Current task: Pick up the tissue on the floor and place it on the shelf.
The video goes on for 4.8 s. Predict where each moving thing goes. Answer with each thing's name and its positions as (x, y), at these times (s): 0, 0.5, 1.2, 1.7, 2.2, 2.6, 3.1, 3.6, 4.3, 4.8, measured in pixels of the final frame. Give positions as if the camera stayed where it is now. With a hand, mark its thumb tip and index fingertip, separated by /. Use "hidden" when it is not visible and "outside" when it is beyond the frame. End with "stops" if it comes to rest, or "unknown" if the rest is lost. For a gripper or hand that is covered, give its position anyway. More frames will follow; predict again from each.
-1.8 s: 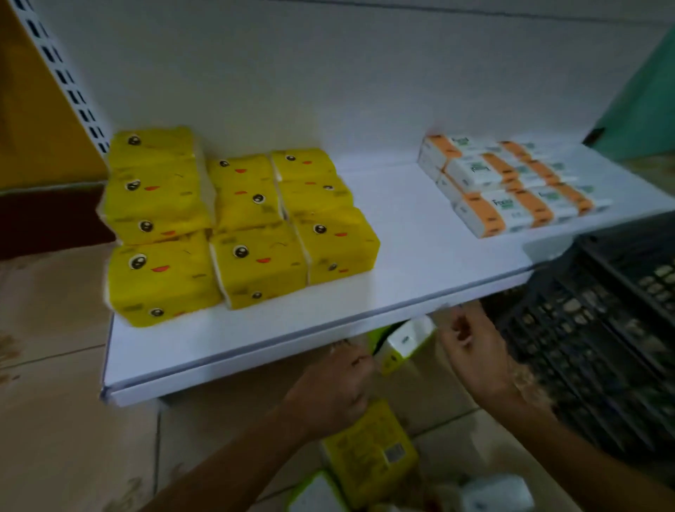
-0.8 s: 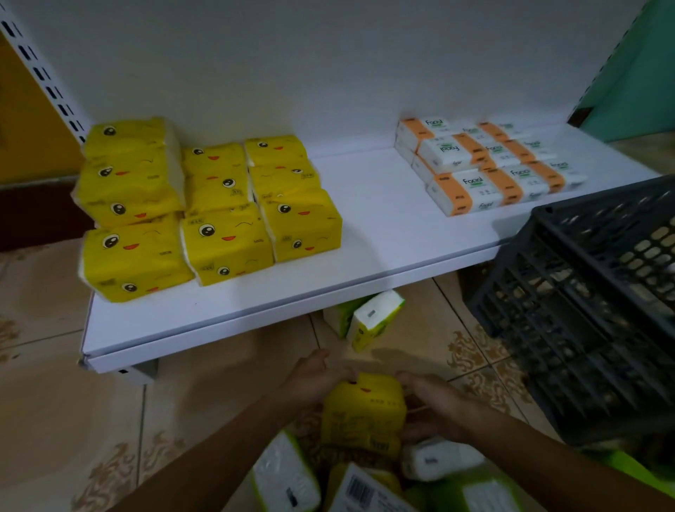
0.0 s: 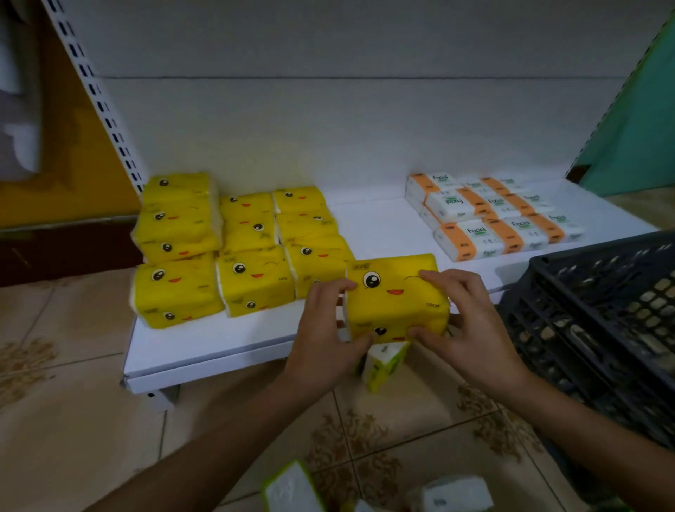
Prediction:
yellow tissue pack with winking face: (395, 298) (200, 252) (164, 261) stops
green tissue pack with smiley face: (292, 491) (292, 491) (292, 491) (292, 491) (305, 507) (358, 397) (453, 242) hidden hidden hidden
left hand: (377, 332)/(360, 288) (195, 290)/(166, 246) (159, 353)/(148, 315) (220, 405)/(232, 363) (276, 422)/(292, 388) (341, 421)/(334, 363) (465, 282)/(426, 198) unknown
right hand: (408, 328)/(419, 272) (213, 284)/(231, 229) (173, 266)/(191, 232) (244, 317)/(251, 308) (274, 494)/(290, 455) (365, 383)/(365, 369) (500, 219)/(495, 180) unknown

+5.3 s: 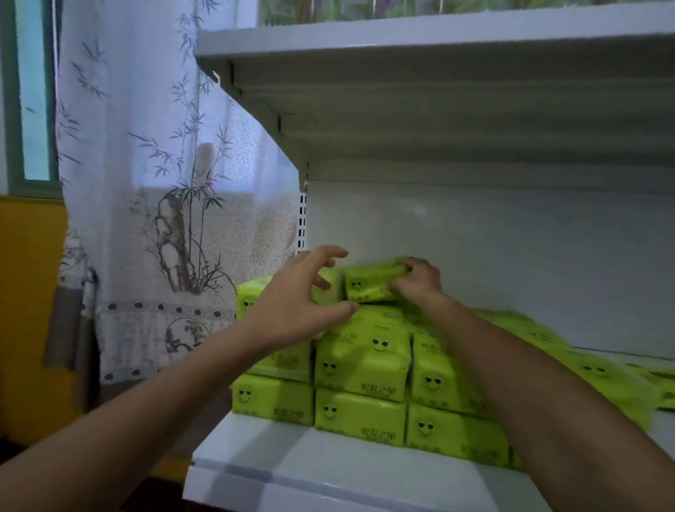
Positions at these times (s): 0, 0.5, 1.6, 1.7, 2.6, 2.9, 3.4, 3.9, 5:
left hand: (361, 302)/(351, 247) (392, 311)/(381, 262) outside outside outside outside outside outside outside
right hand: (386, 284)/(396, 262) (405, 284)/(405, 257) outside outside outside outside outside outside outside

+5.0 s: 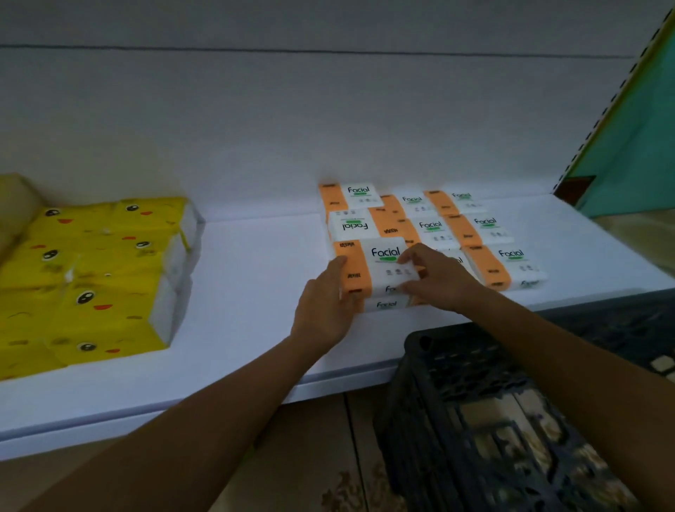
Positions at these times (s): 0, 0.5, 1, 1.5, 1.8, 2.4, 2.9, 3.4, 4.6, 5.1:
flat yellow-green tissue pack: (189, 454) (189, 454) (189, 454) (202, 458) (204, 503) outside outside hidden hidden outside
left hand: (355, 285)/(341, 250) (329, 308)/(326, 263) outside/(130, 461) outside/(179, 432) outside/(195, 491) outside outside unknown
right hand: (400, 288)/(399, 264) (391, 259)/(384, 226) (195, 479)/(196, 482) (230, 470)/(234, 430) (209, 489)/(227, 476) outside outside unknown

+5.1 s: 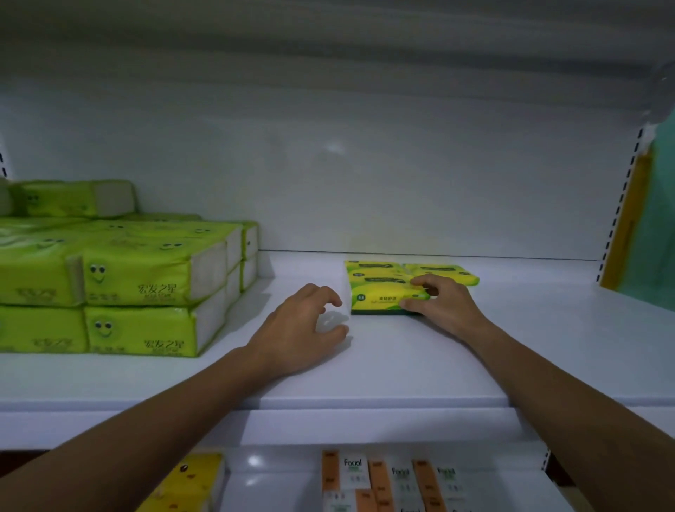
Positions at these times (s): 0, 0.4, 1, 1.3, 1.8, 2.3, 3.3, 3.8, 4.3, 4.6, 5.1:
left hand: (348, 324)/(343, 302) (331, 344)/(327, 319) outside outside outside outside outside outside outside outside outside
right hand: (399, 303)/(408, 282) (399, 290)/(414, 260) (167, 433)/(181, 394) outside outside outside outside outside outside outside outside

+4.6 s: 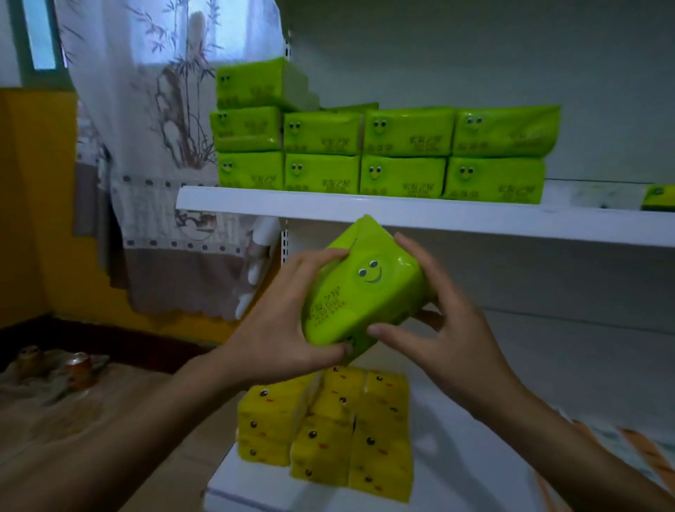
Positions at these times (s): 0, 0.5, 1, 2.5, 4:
green tissue pack with smiley face: (364, 288) (355, 127) (357, 61) (338, 109) (338, 109)
left hand: (351, 349)/(354, 250) (324, 142)/(308, 48) (313, 71)/(303, 22) (311, 156)/(314, 142) outside
right hand: (362, 330)/(392, 226) (358, 156)/(387, 102) (349, 56)/(374, 10) (357, 67)/(373, 41) outside

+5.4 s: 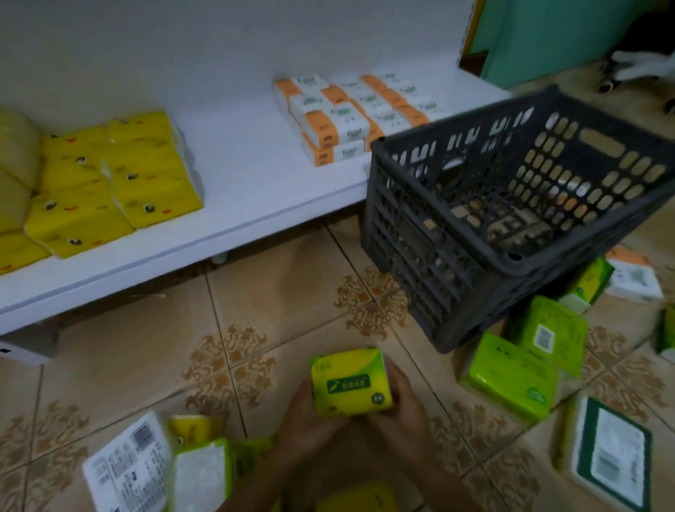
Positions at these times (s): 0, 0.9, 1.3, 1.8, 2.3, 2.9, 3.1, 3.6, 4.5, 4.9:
flat yellow-green tissue pack: (351, 382) hidden hidden hidden outside outside outside outside hidden hidden
green tissue pack with white end: (200, 477) hidden hidden hidden hidden hidden hidden hidden (204, 494) (239, 492)

